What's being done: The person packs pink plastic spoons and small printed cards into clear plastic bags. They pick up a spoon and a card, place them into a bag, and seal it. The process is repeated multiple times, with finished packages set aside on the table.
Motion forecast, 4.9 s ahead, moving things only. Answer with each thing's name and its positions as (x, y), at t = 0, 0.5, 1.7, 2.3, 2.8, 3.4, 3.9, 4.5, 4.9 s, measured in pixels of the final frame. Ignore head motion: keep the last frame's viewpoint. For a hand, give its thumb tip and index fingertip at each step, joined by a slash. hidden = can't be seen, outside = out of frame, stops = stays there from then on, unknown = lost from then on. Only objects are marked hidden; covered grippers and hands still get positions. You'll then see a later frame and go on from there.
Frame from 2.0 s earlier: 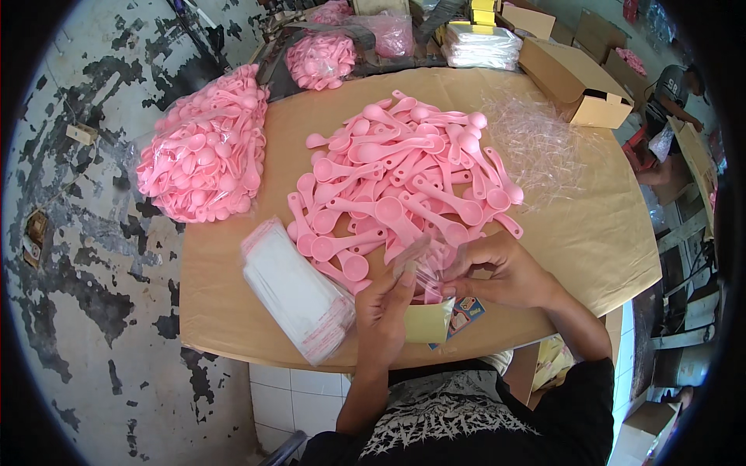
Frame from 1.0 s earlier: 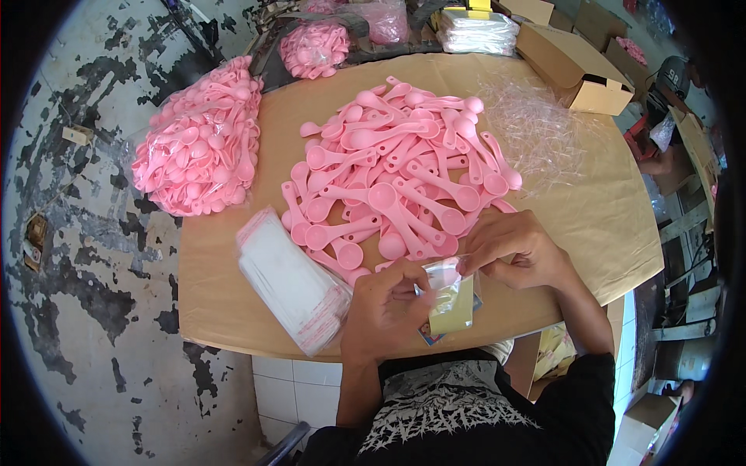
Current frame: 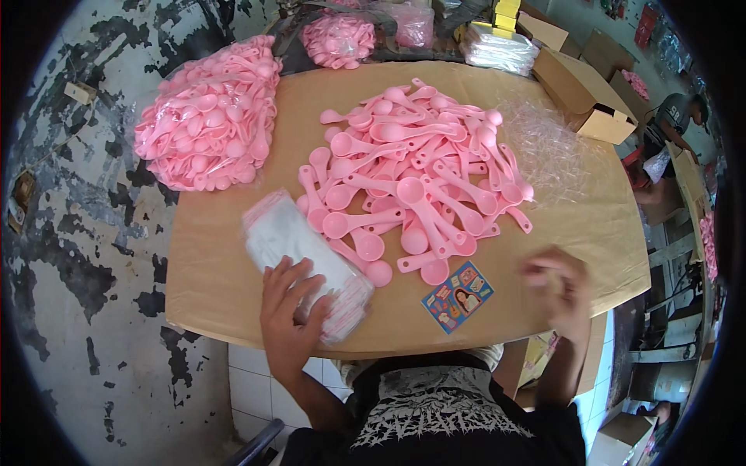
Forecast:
blue printed card with yellow back: (457, 297) (457, 297) (481, 288) (488, 244) (459, 262) (459, 273) (443, 322) (393, 302) (388, 293)
clear plastic bag: hidden (304, 265) (396, 274) (395, 256) (388, 259) (439, 273) (461, 315) (427, 297) (427, 290)
pink plastic spoon: (504, 176) (504, 176) (504, 176) (504, 176) (504, 176) (504, 176) (504, 176) (515, 178) (547, 215)
left hand: (323, 302)/(316, 283) (319, 305)/(305, 290) (393, 263)/(395, 245) (398, 251)/(399, 231) (418, 254)/(412, 231) (466, 271)/(457, 231) (454, 302)/(440, 242) (447, 316)/(420, 251) (437, 313)/(408, 247)
right hand: (532, 283)/(528, 267) (329, 264)/(342, 254) (498, 298)/(488, 264) (489, 261)/(484, 245) (473, 280)/(462, 265) (475, 273)/(465, 272) (465, 301)/(473, 289) (518, 203)/(518, 174) (547, 207)/(536, 194)

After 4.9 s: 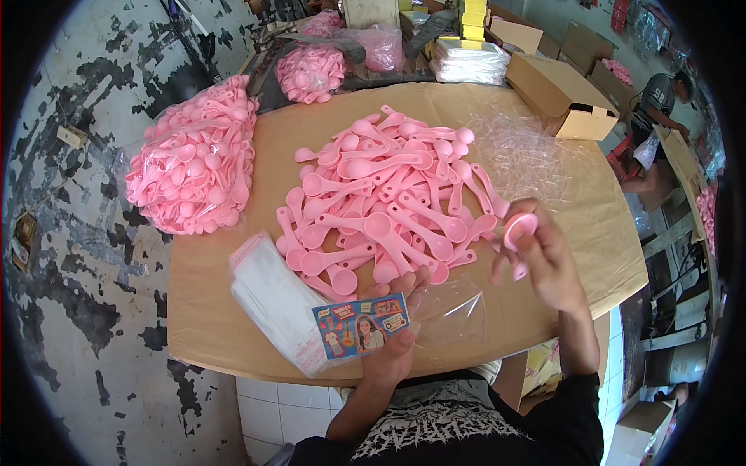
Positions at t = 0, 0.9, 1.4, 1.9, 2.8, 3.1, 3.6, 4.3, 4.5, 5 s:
blue printed card with yellow back: (362, 325) (488, 237) (444, 331) (434, 322) (449, 321) (454, 321) (436, 319) (428, 316) (424, 322) (441, 335)
clear plastic bag: (399, 320) (534, 230) (442, 292) (425, 292) (460, 280) (455, 289) (440, 287) (429, 286) (424, 295) (431, 312)
pink plastic spoon: (519, 239) (514, 256) (441, 287) (428, 299) (467, 297) (457, 306) (440, 295) (433, 282) (431, 288) (428, 305)
thin clear adhesive backing strip: hidden hidden hidden hidden hidden (483, 228) (536, 158) hidden hidden hidden
left hand: (410, 341)/(379, 281) (434, 346)/(388, 252) (447, 315)/(463, 283) (406, 279)/(409, 258) (440, 274)/(449, 248) (429, 276)/(438, 261) (403, 258)/(416, 247) (409, 273)/(413, 258) (405, 274)/(407, 262) (398, 269)/(404, 253)
right hand: (519, 230)/(508, 217) (550, 247)/(548, 237) (444, 254)/(434, 221) (437, 264)/(423, 243) (481, 254)/(491, 243) (490, 223)/(505, 215) (548, 157)/(547, 147) (442, 282)/(436, 269) (444, 295)/(438, 281) (448, 293)/(441, 287)

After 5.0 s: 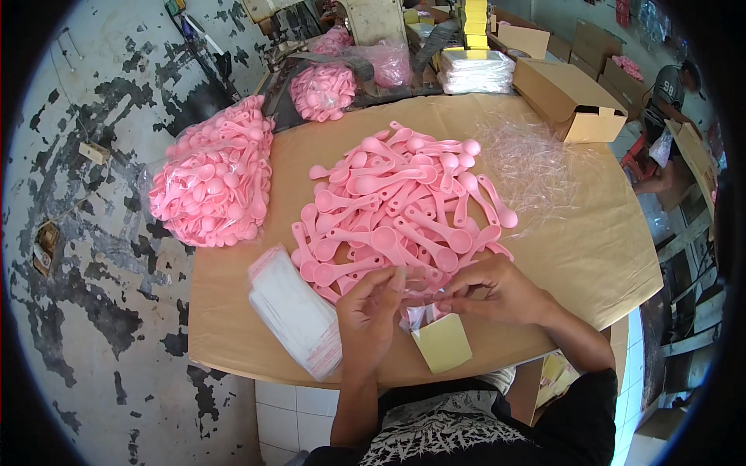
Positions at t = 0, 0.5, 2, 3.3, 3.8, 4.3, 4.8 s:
blue printed card with yellow back: (442, 343) (443, 318) (455, 331) hidden hidden hidden hidden
clear plastic bag: (432, 320) (442, 296) (454, 317) hidden hidden hidden hidden
pink plastic spoon: (429, 313) (448, 288) (455, 296) hidden hidden hidden hidden
left hand: (400, 279)/(406, 264) (423, 294)/(427, 271) (435, 320)/(428, 310) (395, 391)/(405, 387) (373, 373)/(378, 361) (377, 369)/(381, 356) (375, 365)/(379, 353)
right hand: (450, 302)/(443, 297) (458, 285)/(450, 276) (487, 283)/(472, 284) (534, 84)/(531, 73) outside outside outside

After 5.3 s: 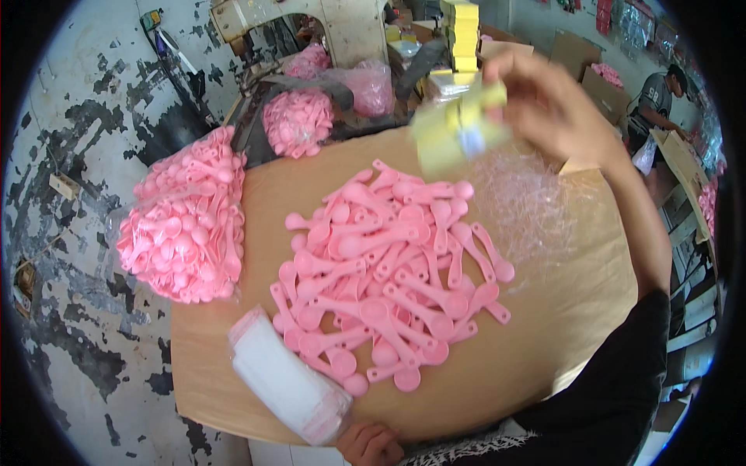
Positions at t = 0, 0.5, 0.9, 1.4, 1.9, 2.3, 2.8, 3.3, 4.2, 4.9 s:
stack of printed cards: (459, 128) (429, 387) (431, 401) (427, 404) (430, 406) (433, 404) (443, 399) (462, 393) (475, 394) (471, 395)
white paper band: (469, 135) (432, 394) (437, 403) (429, 406) (434, 406) (438, 405) (450, 400) (450, 402) (450, 413) (426, 414)
left hand: (387, 428)/(385, 423) (422, 394)/(392, 362) (434, 418)/(417, 378) (426, 430)/(408, 381) (418, 433)/(403, 388) (424, 429)/(411, 386) (417, 431)/(405, 389) (410, 433)/(387, 390) (469, 422)/(472, 370) (438, 425)/(439, 387)
right hand: (498, 114)/(487, 86) (459, 378)/(451, 336) (461, 416)/(427, 371) (461, 416)/(433, 367) (476, 414)/(456, 379) (478, 414)/(462, 399) (509, 398)/(498, 385) (542, 384)/(546, 361) (489, 416)/(484, 381) (498, 408)/(494, 380)

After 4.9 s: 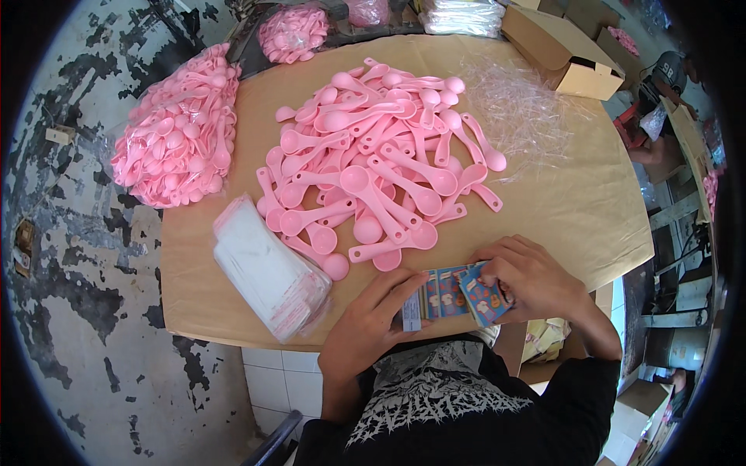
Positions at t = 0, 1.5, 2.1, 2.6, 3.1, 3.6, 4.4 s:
stack of printed cards: (462, 292) (426, 286) (471, 283) (466, 279) (476, 274) (463, 288) (456, 281)
white paper band: (411, 310) (371, 321) (413, 332) (305, 367) hidden hidden hidden
left hand: (425, 327)/(425, 275) (393, 322)/(380, 283) (434, 325)/(434, 287) (317, 388)/(314, 365) (384, 352)/(350, 282) (478, 322)/(445, 240) (447, 314)/(459, 268)
right hand: (490, 316)/(486, 277) (463, 312)/(439, 251) (481, 288)/(470, 240) (486, 315)/(460, 270) (510, 324)/(503, 226) (455, 321)/(464, 236) (472, 312)/(461, 250)

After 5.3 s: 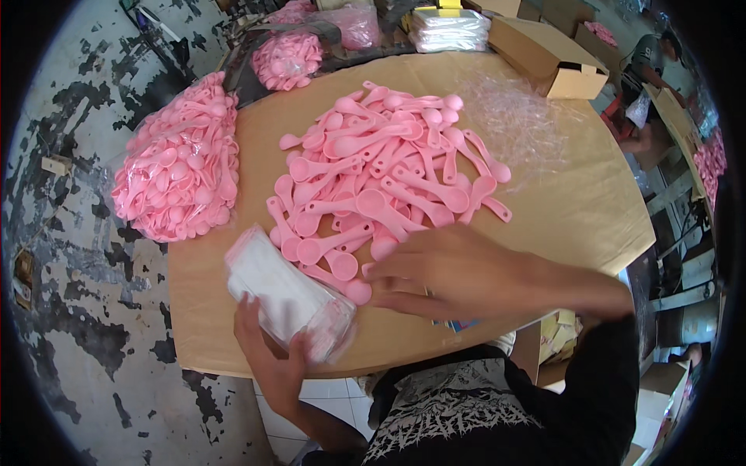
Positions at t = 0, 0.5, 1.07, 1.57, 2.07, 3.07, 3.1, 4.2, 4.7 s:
clear plastic bag: hidden (285, 274) (359, 263) (407, 270) (371, 267) (399, 265) (403, 268) (360, 292) (357, 283)
blue printed card with yellow back: hidden (483, 307) (483, 307) (487, 291) (490, 260) (406, 266) (406, 269) (328, 308) (327, 298)
pink plastic spoon: (432, 188) (432, 188) (432, 188) (432, 188) (432, 188) (432, 188) (432, 188) (434, 180) (475, 199)
left hand: (304, 335)/(268, 307) (321, 331)/(289, 302) (375, 316)/(356, 267) (398, 272)/(413, 237) (375, 267)/(376, 242) (437, 270)/(424, 243) (449, 275)/(428, 240) (385, 307)/(334, 248) (364, 299)/(319, 245)
right hand: (393, 303)/(386, 274) (311, 284)/(325, 268) (394, 283)/(383, 282) (480, 285)/(474, 257) (493, 270)/(501, 252) (453, 274)/(440, 259) (451, 276)/(438, 260) (441, 197)/(442, 182) (462, 202)/(480, 176)

